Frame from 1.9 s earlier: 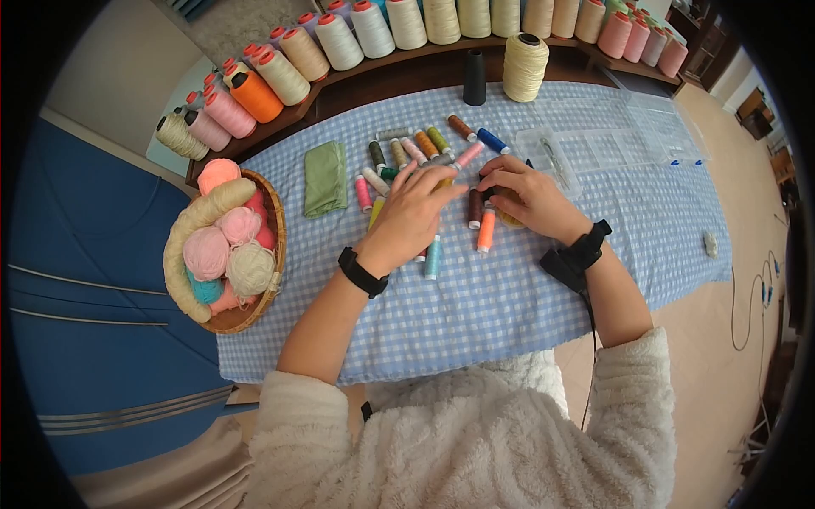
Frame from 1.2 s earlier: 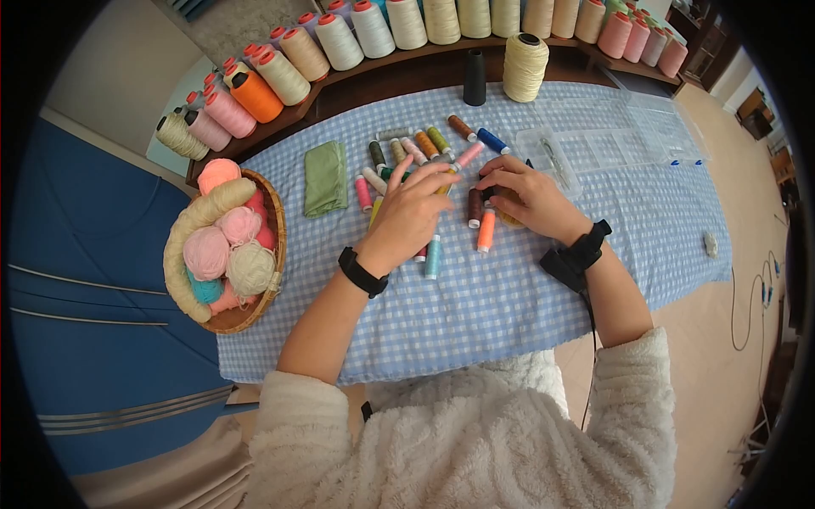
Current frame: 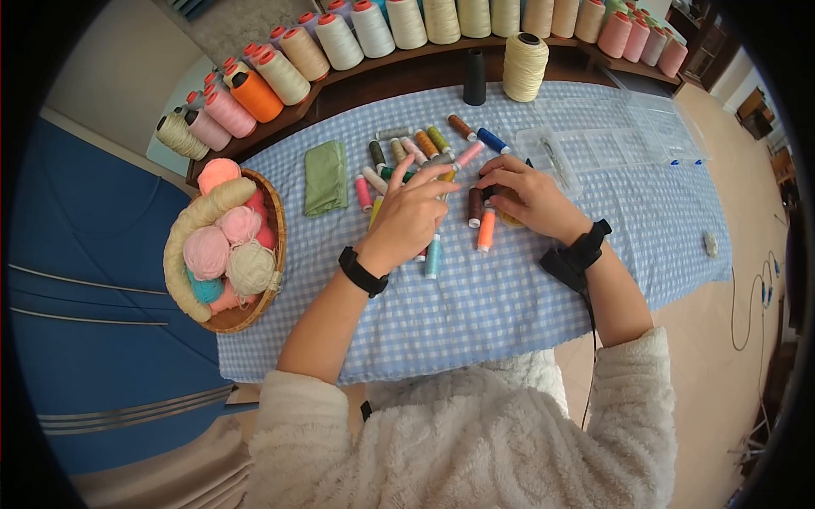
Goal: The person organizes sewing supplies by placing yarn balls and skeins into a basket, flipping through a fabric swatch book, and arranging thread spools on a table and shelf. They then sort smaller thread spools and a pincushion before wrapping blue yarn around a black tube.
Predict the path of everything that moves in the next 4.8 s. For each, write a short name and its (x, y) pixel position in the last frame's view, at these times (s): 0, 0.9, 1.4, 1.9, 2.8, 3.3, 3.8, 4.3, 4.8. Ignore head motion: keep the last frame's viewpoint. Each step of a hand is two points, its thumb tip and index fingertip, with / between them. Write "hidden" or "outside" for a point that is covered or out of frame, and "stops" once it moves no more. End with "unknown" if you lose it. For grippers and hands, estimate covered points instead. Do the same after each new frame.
left hand: (436, 210)/(428, 226) (427, 206)/(428, 222) (432, 208)/(429, 220) (431, 208)/(428, 218) (434, 209)/(430, 219) (433, 209)/(429, 219) (437, 201)/(448, 183) (441, 208)/(453, 175) (439, 201)/(443, 183)

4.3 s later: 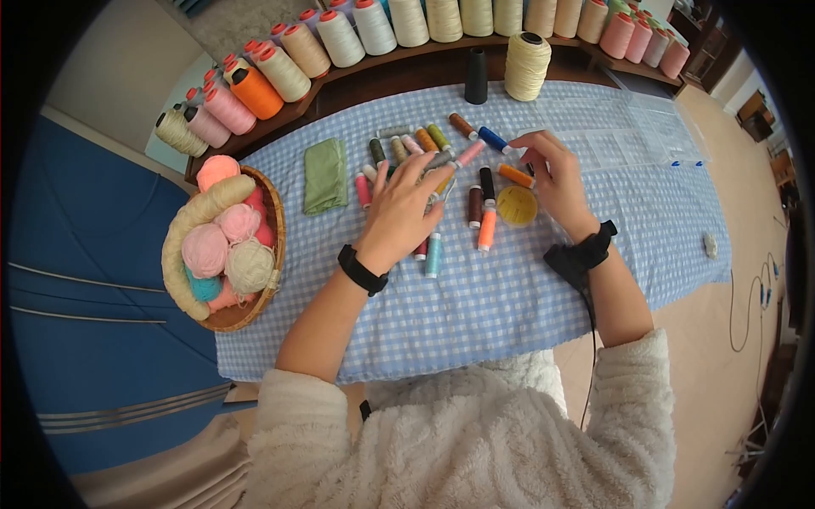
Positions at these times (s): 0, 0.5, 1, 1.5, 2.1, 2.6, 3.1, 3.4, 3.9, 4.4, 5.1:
left hand: (441, 207)/(454, 174) (439, 200)/(444, 182) (436, 199)/(444, 175) (439, 199)/(448, 179) (439, 204)/(440, 184) (440, 206)/(443, 182) (440, 206)/(442, 186) (440, 206)/(442, 186) (441, 208)/(443, 187) (441, 210)/(439, 191) (439, 209)/(438, 193)
right hand: (532, 161)/(512, 147) (525, 165)/(517, 153) (539, 159)/(522, 144) (526, 167)/(519, 153) (509, 193)/(504, 173) (509, 197)/(504, 175) (510, 191)/(507, 175) (514, 184)/(510, 173) (515, 174)/(502, 155) (504, 166)/(492, 146) (534, 126)/(510, 81)

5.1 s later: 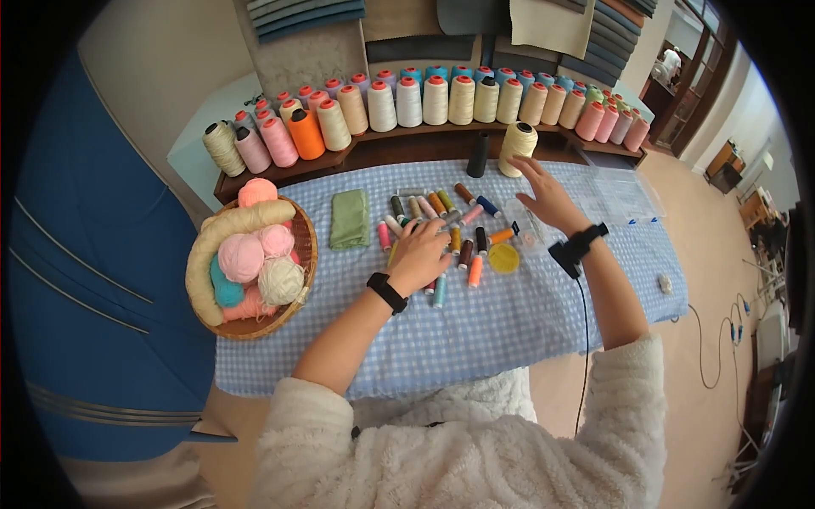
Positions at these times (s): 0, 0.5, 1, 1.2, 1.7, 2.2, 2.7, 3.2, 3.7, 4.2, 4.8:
black plastic tube: (479, 155) (478, 159) (465, 166) (468, 192) (492, 233) (484, 233) (487, 227) (481, 214) (476, 225) (478, 226) (475, 214)
peach yarn ball: (257, 195) (257, 195) (257, 195) (257, 195) (257, 195) (263, 190) (292, 132) (401, 163) (438, 202) (443, 211) (487, 235)
left hand: (446, 255)/(446, 242) (445, 255)/(446, 241) (446, 257)/(446, 244) (447, 253)/(446, 241) (329, 173)/(318, 148) (279, 189)/(263, 182) (275, 114)/(288, 97) (366, 143)/(390, 135) (411, 186)/(434, 187) (411, 187)/(449, 200) (455, 216)/(460, 207)
right hand: (521, 196)/(508, 161) (487, 155)/(470, 146) (470, 173)/(477, 159) (469, 195)/(481, 182) (490, 237)/(501, 222) (484, 237)/(493, 221) (488, 232)/(495, 218) (487, 222)/(490, 203) (488, 235)/(486, 216) (483, 241)/(485, 206) (478, 266)/(477, 216)

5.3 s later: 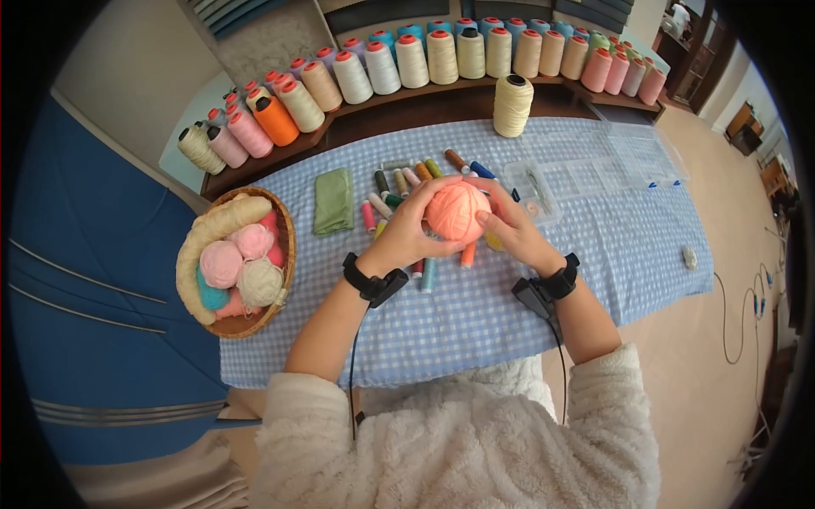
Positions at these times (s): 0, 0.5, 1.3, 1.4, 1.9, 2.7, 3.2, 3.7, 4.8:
black plastic tube: hidden hidden hidden hidden (456, 197) (455, 192) (457, 191) (460, 189) (463, 179)
peach yarn ball: (458, 213) (461, 212) (453, 214) (452, 214) (247, 211) (209, 310) (209, 310) (209, 310) (339, 192)
long cream yarn skein: (201, 232) (201, 232) (201, 232) (201, 232) (201, 232) (201, 232) (201, 232) (186, 222) (351, 245)
left hand: (462, 247)/(459, 179) (466, 247)/(459, 181) (453, 229)/(454, 190) (454, 227)/(453, 190) (328, 196)/(296, 153) (203, 249)/(175, 220) (259, 254)/(239, 209) (181, 231)/(175, 215) (348, 172)/(340, 140)
right hand: (474, 217)/(464, 182) (471, 229)/(463, 186) (480, 215)/(457, 200) (480, 217)/(458, 199) (472, 222)/(457, 196) (468, 223)/(457, 211) (470, 219)/(459, 208) (474, 215)/(462, 205) (467, 229)/(452, 200)

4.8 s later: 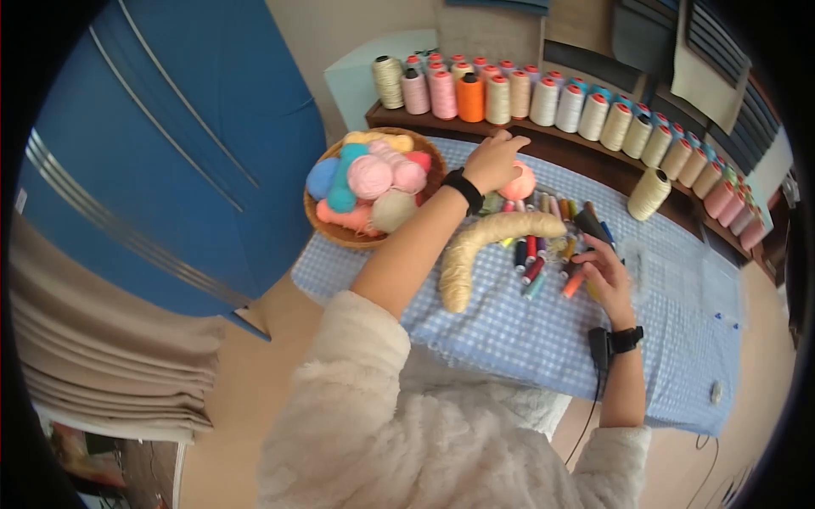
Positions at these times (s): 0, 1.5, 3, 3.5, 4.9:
black plastic tube: (593, 229) (616, 223) stops
peach yarn ball: (516, 181) (424, 149) stops
blue yarn ball: (322, 178) (319, 153) (579, 243) (584, 257) (600, 248)
left hand: (518, 172)/(524, 144) (328, 169)/(310, 133) (566, 207)/(589, 234) (568, 219)/(583, 229) (576, 266)/(577, 261)
right hand: (586, 265)/(585, 238) (582, 270)/(576, 256) (582, 278)/(609, 226) (575, 286)/(604, 228) (587, 270)/(618, 226)

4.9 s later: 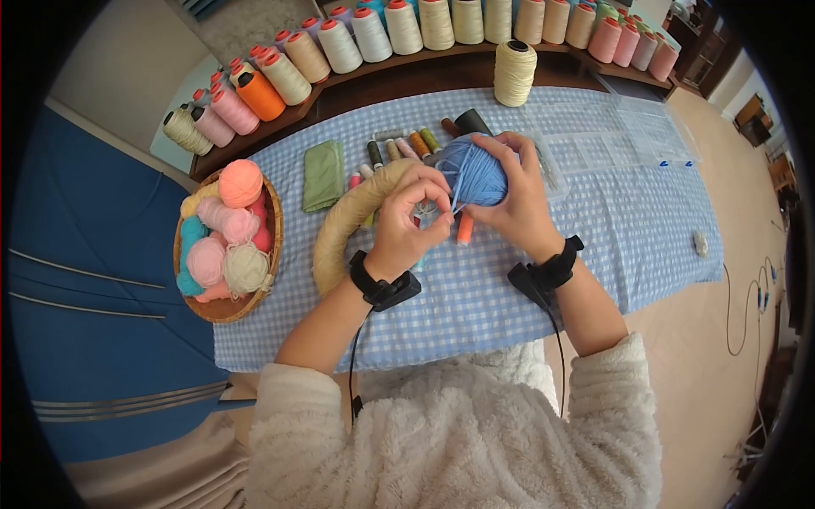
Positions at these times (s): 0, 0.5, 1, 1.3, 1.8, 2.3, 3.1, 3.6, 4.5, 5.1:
black plastic tube: (474, 126) (474, 126) (474, 126) (474, 126) (474, 126) (474, 126) (474, 126) (478, 142) (379, 133) (494, 52)
blue yarn ball: (470, 173) (486, 159) (509, 143) (523, 135) (518, 134) (525, 133) (515, 162) (461, 192) stops
left hand: (447, 215)/(443, 210) (404, 199)/(407, 188) (245, 188)/(273, 189) (169, 215)/(184, 210) (130, 246)/(146, 237) (107, 260)/(115, 249) (422, 214)/(414, 218) (285, 157)/(276, 171) (300, 151)/(312, 154) (330, 155)/(318, 168)
right hand: (467, 208)/(475, 139) (473, 182)/(499, 128) (496, 156)/(527, 119) (540, 132)/(529, 122) (527, 140)/(537, 119) (523, 141)/(547, 117) (549, 177)/(507, 136) (481, 153)/(489, 126) (392, 114)/(352, 140) (505, 43)/(468, 56)

